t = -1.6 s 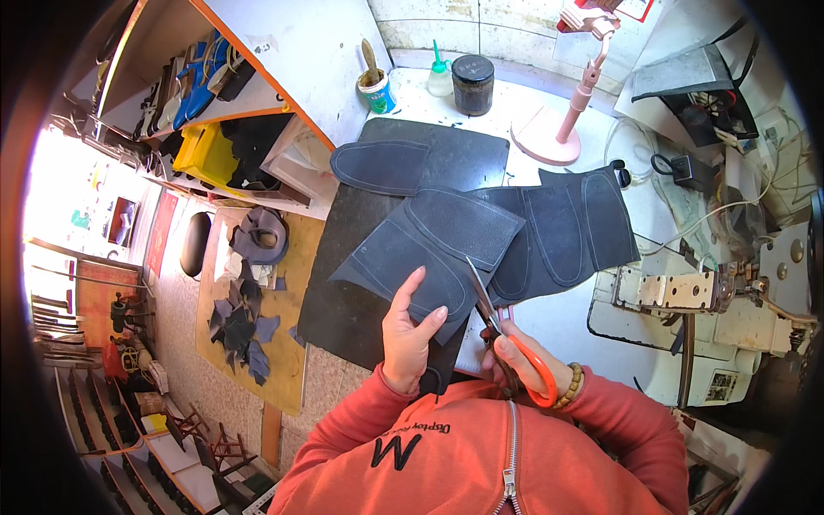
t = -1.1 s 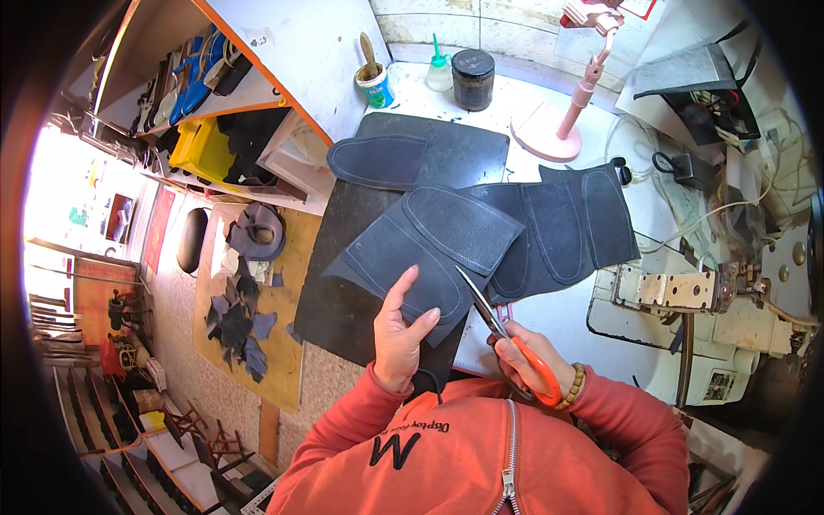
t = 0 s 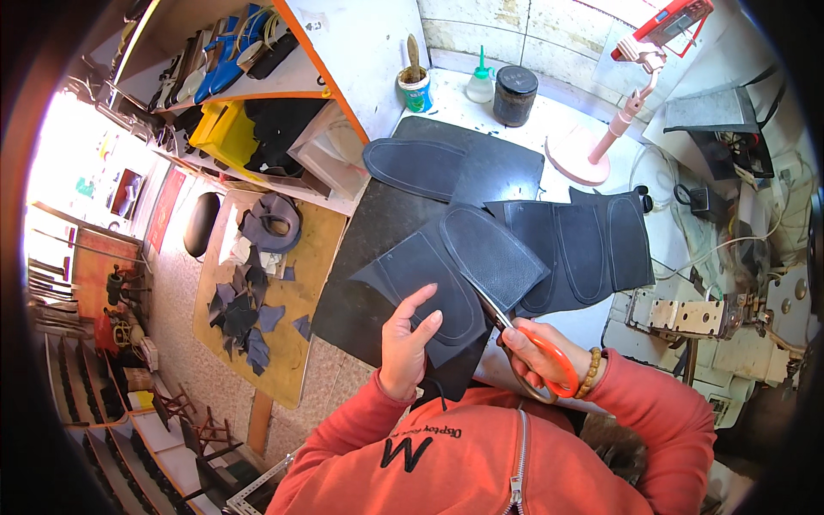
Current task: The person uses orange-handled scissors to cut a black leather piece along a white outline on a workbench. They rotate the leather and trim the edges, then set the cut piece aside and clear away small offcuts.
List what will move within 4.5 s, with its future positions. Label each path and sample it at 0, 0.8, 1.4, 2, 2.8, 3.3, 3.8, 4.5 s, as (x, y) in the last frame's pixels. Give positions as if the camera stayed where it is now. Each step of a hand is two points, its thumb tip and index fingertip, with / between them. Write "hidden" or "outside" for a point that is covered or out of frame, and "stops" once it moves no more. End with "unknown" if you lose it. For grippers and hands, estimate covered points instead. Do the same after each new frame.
orange-handled scissors: (509, 328) (492, 302) (482, 282) (503, 252) (543, 340) (536, 349) stops
black leather piece with white outline: (425, 283) (422, 284) (427, 286) (424, 331) (420, 265) (429, 271) stops
black leather piece with white outline: (493, 256) (567, 286) stops
left hand: (443, 321)/(426, 282) (440, 317)/(417, 270) (441, 320)/(420, 272) (410, 359)/(436, 322) (465, 294)/(456, 264) (472, 295)/(472, 265) (478, 295)/(479, 266) (474, 293)/(483, 268)
right hand: (503, 327)/(506, 350) (485, 292)/(486, 326) (472, 262)/(472, 303) (487, 283)/(479, 258) (545, 368)/(518, 328) (541, 385)/(513, 333) (547, 381)/(511, 341) (554, 374)/(510, 349)

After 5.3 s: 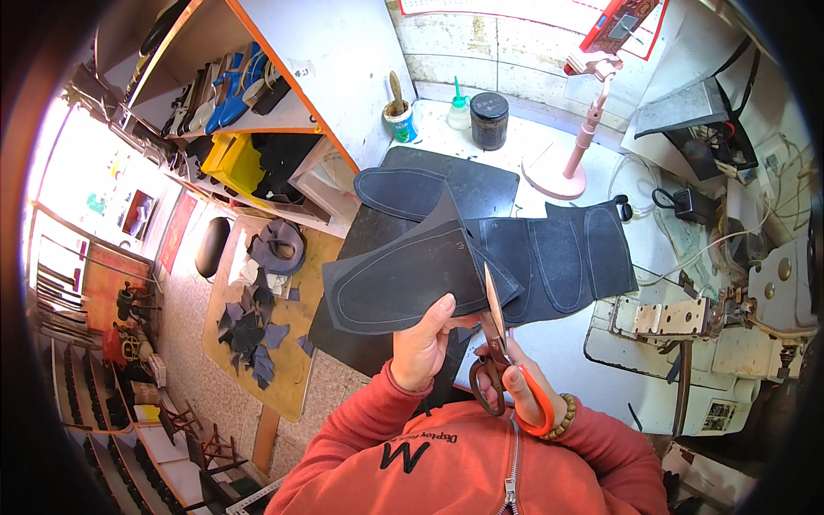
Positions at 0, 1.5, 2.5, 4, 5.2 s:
orange-handled scissors: (501, 350) (508, 340) (517, 335) (492, 354) (497, 346)
black leather piece with white outline: (407, 277) (418, 285) (432, 291) (397, 241) (403, 251)
left hand: (443, 298)/(451, 277) (461, 315)/(463, 294) (473, 321)/(475, 302) (402, 280)/(396, 254) (409, 298)/(399, 261)
right hand: (513, 370)/(477, 351) (521, 353)/(482, 344) (531, 344)/(493, 337) (498, 372)/(478, 353) (495, 368)/(485, 349)

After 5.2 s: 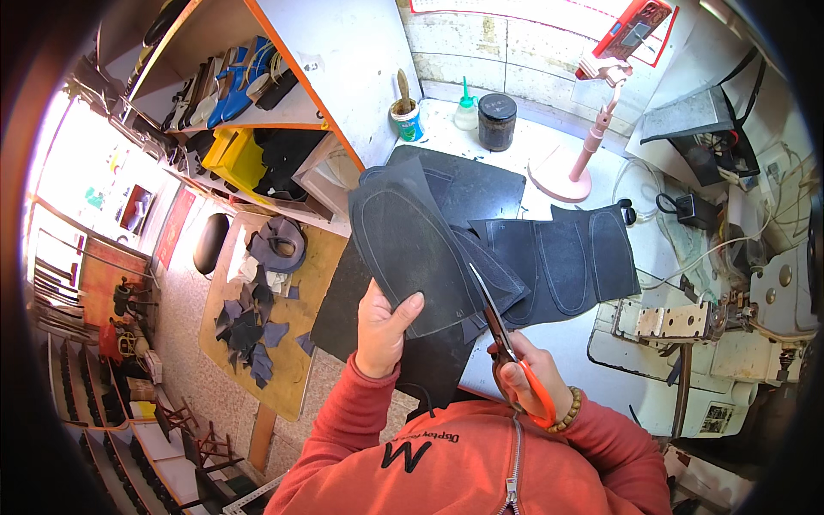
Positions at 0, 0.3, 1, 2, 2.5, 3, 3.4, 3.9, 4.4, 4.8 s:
orange-handled scissors: (505, 348) (508, 337) (510, 332) (515, 337) (514, 330) (518, 333) (524, 340) (540, 352) (532, 350) (539, 351)
black leather piece with white outline: (412, 251) (431, 267) (446, 288) (448, 298) (448, 322) (448, 341) (431, 348) (416, 362) (416, 369) (393, 381)
left hand: (418, 298)/(407, 261) (436, 309)/(431, 278) (447, 329)/(444, 292) (442, 338)/(448, 306) (441, 358)/(451, 319) (428, 372)/(446, 334) (407, 375)/(431, 341) (389, 382)/(419, 356) (392, 388)/(426, 366) (377, 387)/(405, 376)
right hand: (504, 369)/(492, 350) (509, 358)/(492, 340) (511, 348)/(494, 331) (512, 350)/(499, 338) (516, 349)/(501, 335) (524, 351)/(502, 330) (532, 366)/(511, 341) (548, 389)/(531, 355) (540, 386)/(528, 353) (537, 391)/(535, 348)

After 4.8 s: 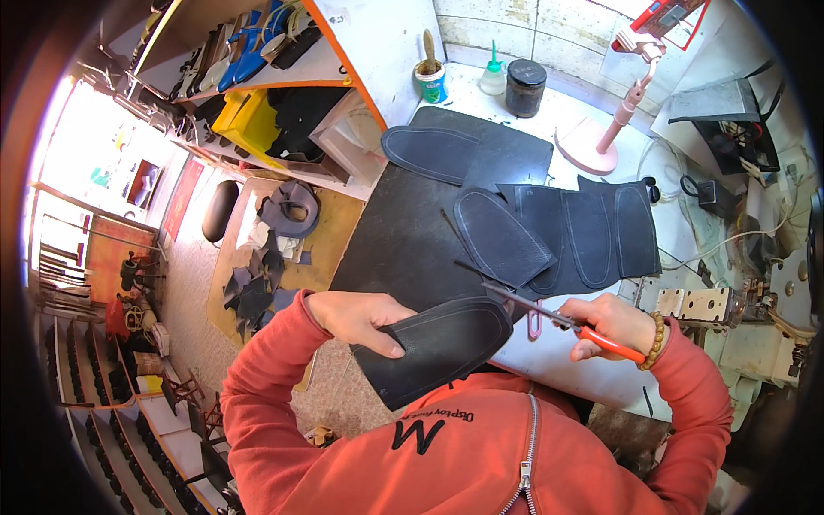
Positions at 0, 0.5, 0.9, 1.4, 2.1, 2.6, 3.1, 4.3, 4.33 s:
orange-handled scissors: (566, 322) (555, 307) (555, 333) (569, 342) (554, 343) (561, 355) (573, 352) (567, 310) (568, 310)
black leather piece with white outline: (435, 348) (408, 220) (444, 213) (484, 161) (502, 157) stops
black leather piece with white outline: (501, 238) (501, 238) (501, 238) (501, 238) (501, 238) (528, 250) (488, 202) (475, 261) (476, 261)
left hand: (398, 355)/(427, 344) (437, 246)/(433, 224) (431, 233)/(434, 216) (463, 246)/(452, 209) (475, 247)/(474, 226) (511, 242)/(540, 212) (465, 208)/(446, 206) (525, 287)/(530, 273) (525, 286)/(530, 273)
right hand: (565, 364)/(562, 319) (569, 330)/(540, 310) (573, 346)/(536, 336) (585, 347)/(550, 344) (567, 336)/(538, 349) (573, 367)/(546, 360) (578, 369)/(556, 353) (583, 335)/(540, 292) (585, 335)/(541, 292)

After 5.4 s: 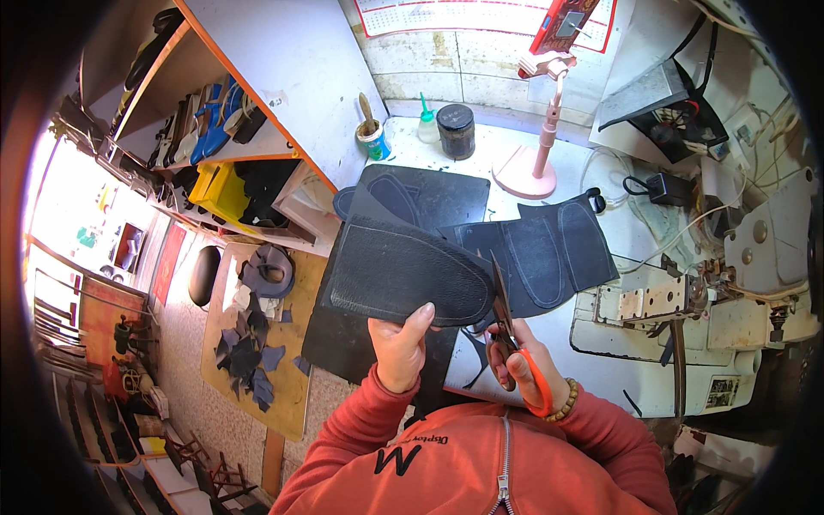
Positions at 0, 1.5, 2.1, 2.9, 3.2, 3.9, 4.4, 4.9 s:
orange-handled scissors: (507, 337) (501, 342) (503, 332) (514, 320) (514, 351) (505, 362) stops
black leather piece with white outline: (408, 268) (431, 278) (444, 291) (458, 312) (418, 343) (407, 342) stops
left hand: (425, 311)/(412, 284) (435, 310)/(397, 255) (448, 326)/(419, 268) (449, 346)/(438, 289) (402, 352)/(418, 312) (392, 354)/(405, 310) stops
right hand: (512, 360)/(490, 334) (508, 360)/(486, 344) (506, 351)/(487, 335) (519, 336)/(496, 328) (527, 368)/(499, 351) (507, 386)/(494, 364) (504, 384)/(494, 369) (505, 387)/(492, 375)

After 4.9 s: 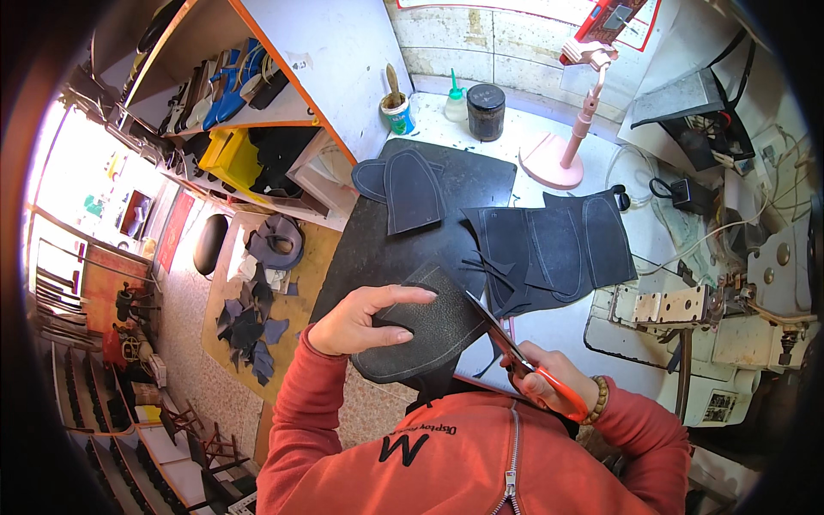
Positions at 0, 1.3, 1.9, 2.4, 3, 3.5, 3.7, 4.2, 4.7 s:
orange-handled scissors: (518, 359) (515, 355) (517, 357) (515, 358) (520, 360) (552, 368) (561, 376) (564, 378) (538, 382)
black leather piece with white outline: (422, 330) (437, 339) (442, 341) (441, 341) (396, 209) (418, 175) stops
large black leather sheet with several outlines: (554, 250) (554, 250) (554, 250) (554, 250) (554, 250) (554, 250) (554, 250) (566, 246) (461, 245)
left hand: (407, 340)/(428, 297) (425, 348)/(452, 309) (430, 353)/(459, 315) (429, 356)/(458, 319) (390, 217)/(383, 170) (486, 253)/(491, 212) (509, 230)/(511, 196) (522, 224)/(528, 203) (423, 214)/(414, 212)
right hand: (522, 381)/(506, 366) (525, 377)/(504, 361) (520, 373)/(498, 361) (517, 372)/(495, 361) (531, 361)/(507, 370) (569, 363)/(534, 369) (580, 371)/(543, 376) (582, 383)/(543, 382) (545, 406)/(524, 389)

